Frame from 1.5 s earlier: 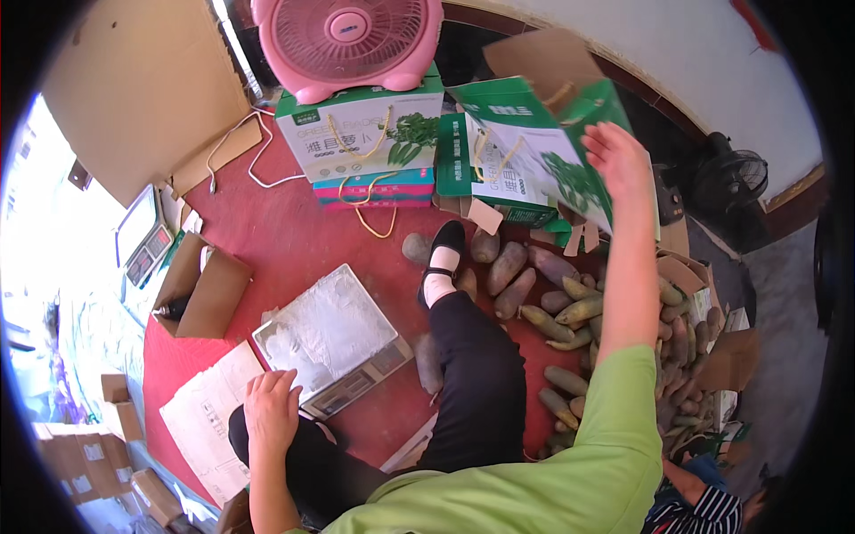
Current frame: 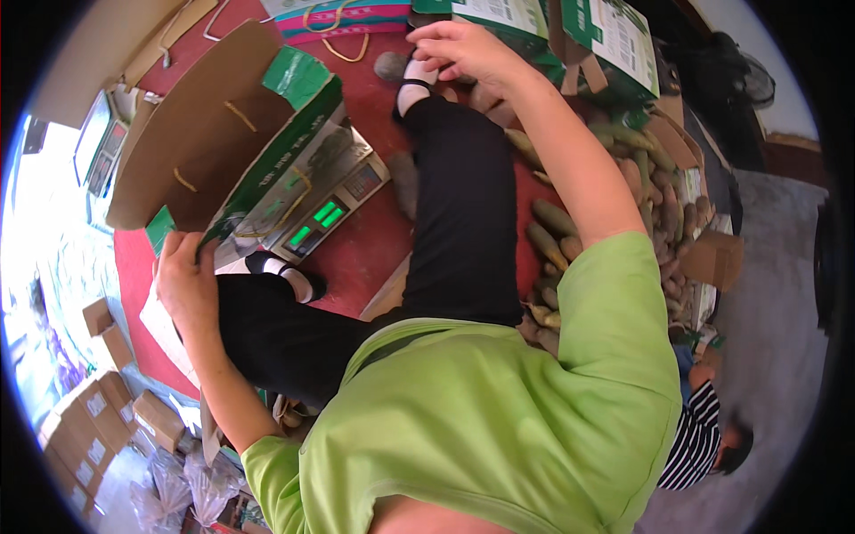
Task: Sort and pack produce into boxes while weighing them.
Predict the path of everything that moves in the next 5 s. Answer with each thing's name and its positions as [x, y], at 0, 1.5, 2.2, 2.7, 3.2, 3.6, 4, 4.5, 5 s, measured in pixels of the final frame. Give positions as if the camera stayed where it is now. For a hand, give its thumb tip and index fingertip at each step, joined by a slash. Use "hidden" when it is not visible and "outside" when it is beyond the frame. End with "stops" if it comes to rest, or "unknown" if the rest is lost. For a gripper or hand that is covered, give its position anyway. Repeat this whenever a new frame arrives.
green and white gift box with rope handles: [240, 154] [260, 158] [240, 151] [248, 154] [272, 147] [265, 152] [257, 159] [260, 154] [271, 146]
thick green radish: hidden hidden [520, 90] [237, 104] hidden hidden hidden hidden hidden
left hand: [209, 242]/[203, 238] [207, 239]/[198, 234] [220, 235]/[216, 231] [229, 233]/[225, 232] [219, 235]/[214, 231] [207, 235]/[196, 229] [201, 235]/[188, 228] [205, 235]/[197, 228] [218, 231]/[211, 229]
right hand: [420, 44]/[410, 41] [474, 296]/[485, 284] [541, 98]/[570, 71] [248, 120]/[236, 85] [404, 77]/[397, 62] [517, 238]/[523, 231] [515, 320]/[518, 307] [528, 310]/[526, 310] [549, 293]/[544, 286]

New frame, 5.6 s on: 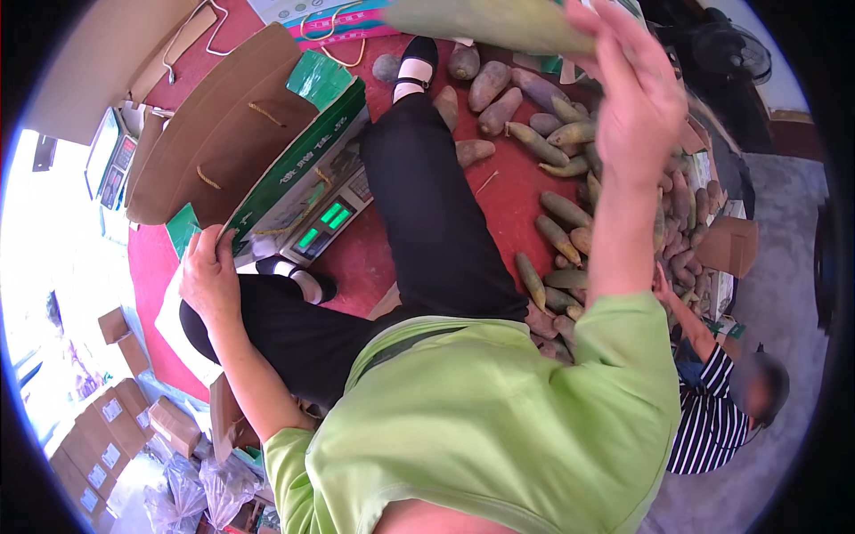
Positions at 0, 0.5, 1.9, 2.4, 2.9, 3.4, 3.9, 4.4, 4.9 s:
green and white gift box with rope handles: [256, 150] [258, 168] [263, 151] [253, 154] [248, 165] [261, 166] [267, 157] [258, 163] [256, 159]
stubby brownish radish: [583, 239] [583, 239] [583, 245] [536, 149] [273, 60] hidden hidden hidden hidden
left hand: [227, 231]/[221, 230] [222, 234]/[214, 232] [214, 234]/[206, 230] [225, 234]/[220, 231] [228, 233]/[223, 232] [224, 232]/[218, 230] [217, 233]/[207, 228] [209, 235]/[197, 228] [207, 237]/[198, 230]
right hand: [599, 33]/[585, 7] [284, 95]/[270, 86] [579, 262]/[597, 245] [527, 171]/[544, 144] [307, 81]/[294, 5] [262, 120]/[253, 97] [539, 151]/[541, 139] [544, 274]/[547, 267] [577, 294]/[594, 280]

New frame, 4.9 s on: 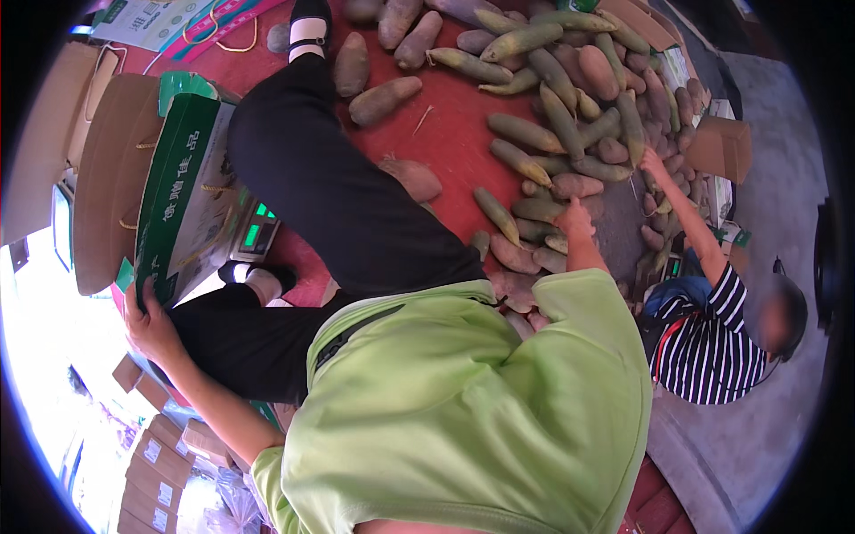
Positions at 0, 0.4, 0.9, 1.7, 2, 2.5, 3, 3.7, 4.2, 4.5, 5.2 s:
green and white gift box with rope handles: [163, 191] [165, 187] [154, 199] [158, 196] [159, 195] [164, 187] [159, 191] [150, 207] [141, 208] [132, 213] [162, 189]
green radish with thin root: [574, 210] [547, 212] [440, 69] hidden hidden hidden hidden hidden hidden hidden hidden
slender green radish: [496, 215] [496, 215] [496, 215] [496, 215] [496, 215] [496, 215] [486, 212] [448, 103] [105, 149] [119, 249] hidden
right hand: [556, 222]/[574, 203] [535, 217]/[549, 199] [467, 93]/[477, 59] [131, 144]/[104, 120] [451, 99]/[453, 80] [508, 217]/[518, 201] [496, 221]/[508, 203] [464, 131]/[471, 107] [145, 100]/[105, 92] [127, 199]/[104, 197] [503, 170]/[505, 158]

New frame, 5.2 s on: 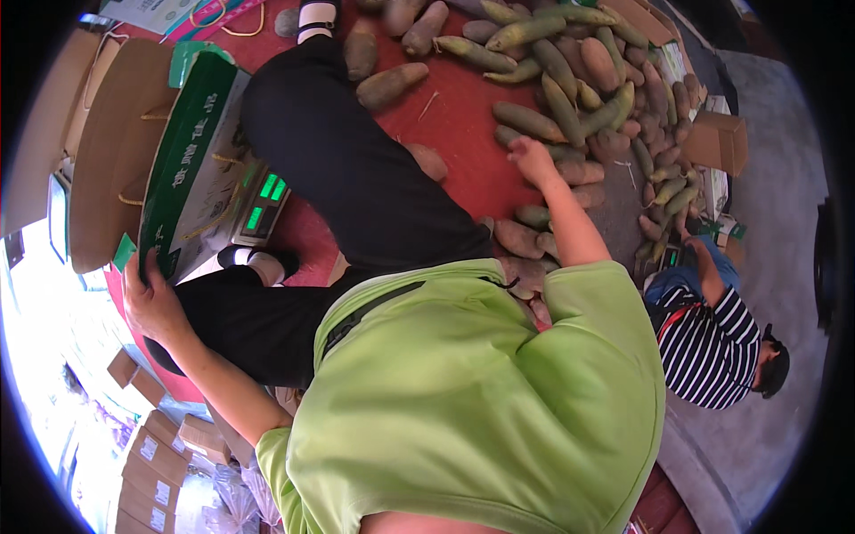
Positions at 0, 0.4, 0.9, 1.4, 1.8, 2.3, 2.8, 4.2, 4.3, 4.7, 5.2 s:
green and white gift box with rope handles: [167, 163] [169, 162] [169, 161] [159, 164] [154, 175] [150, 178] [167, 164] [168, 162] [162, 165] [162, 175] [155, 176]
dark green radish: [486, 229] [486, 229] [485, 203] [482, 166] [478, 126] [154, 24] hidden hidden hidden hidden hidden
pale green radish: hidden [561, 247] [561, 247] [561, 247] hidden hidden hidden [569, 255] [559, 241] [536, 181] outside
right hand: [509, 156]/[510, 145] [500, 228]/[503, 217] [480, 236]/[480, 217] [478, 224]/[480, 209] [482, 127]/[492, 101] unknown

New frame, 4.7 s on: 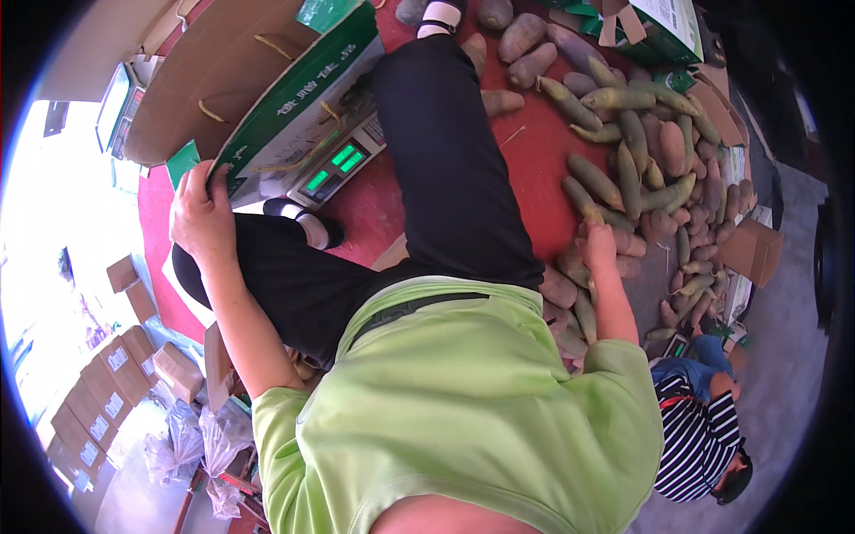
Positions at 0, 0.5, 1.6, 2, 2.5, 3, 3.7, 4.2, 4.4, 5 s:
green and white gift box with rope handles: [261, 100] [254, 98] [270, 89] [266, 93] [261, 101] [262, 110] [248, 104] [242, 110] [238, 115] [254, 118]
pale green radish: [588, 238] outside hidden hidden hidden hidden [326, 71] stops
large reddish-brown radish: [557, 286] [557, 286] [557, 286] [545, 282] [544, 282] [557, 269] [552, 24] [299, 37] [271, 148] [271, 148]
left hand: [219, 165]/[212, 166] [223, 165]/[216, 164] [214, 164]/[203, 159] [214, 169]/[204, 163] [203, 192]/[188, 173] [204, 190]/[186, 174] [209, 190]/[196, 189] [212, 187]/[200, 187] [212, 191]/[200, 190] [198, 197]/[179, 190]
right hand: [582, 242]/[586, 222] outside [575, 239]/[581, 232] [540, 271]/[540, 258] [538, 287]/[541, 266] [556, 265]/[560, 251] [578, 39]/[601, 8] [242, 42]/outside [250, 5]/outside outside

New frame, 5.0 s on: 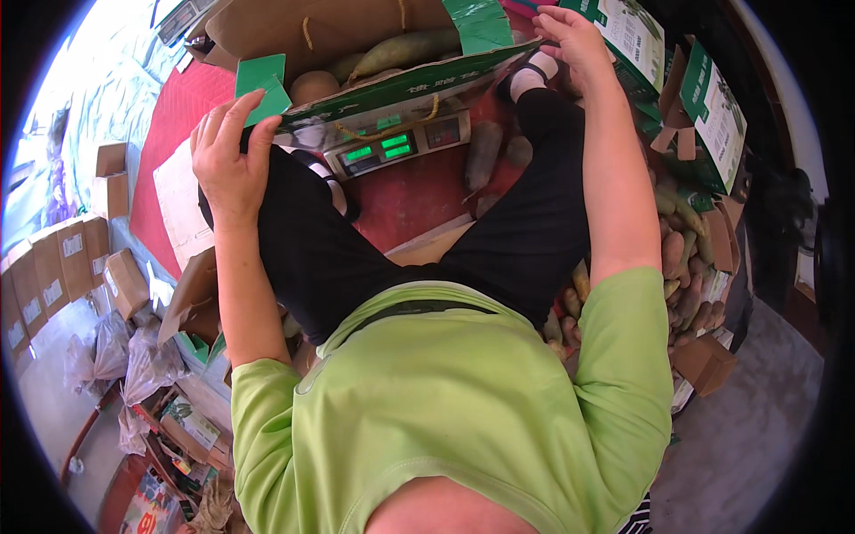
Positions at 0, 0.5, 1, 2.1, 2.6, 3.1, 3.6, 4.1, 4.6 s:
green and white gift box with rope handles: [381, 69] [382, 66] [358, 55] [228, 88] [179, 210] [201, 239] [187, 228] [169, 210] [169, 210]
left hand: [279, 113]/[259, 95] [235, 109]/[228, 91] [217, 97]/[227, 99] [160, 141]/[190, 132] [134, 272]/[149, 258] [166, 292]/[171, 293] [127, 254]/[125, 250] [301, 90]/[303, 71] [289, 94]/[290, 80]
right hand: [543, 17]/[542, 11] [510, 20]/[505, 15] [500, 18]/[494, 21] outside [217, 143]/[217, 126] [261, 162]/[262, 145] [355, 88]/[357, 76] [616, 48]/[612, 44] [687, 149]/[694, 154]

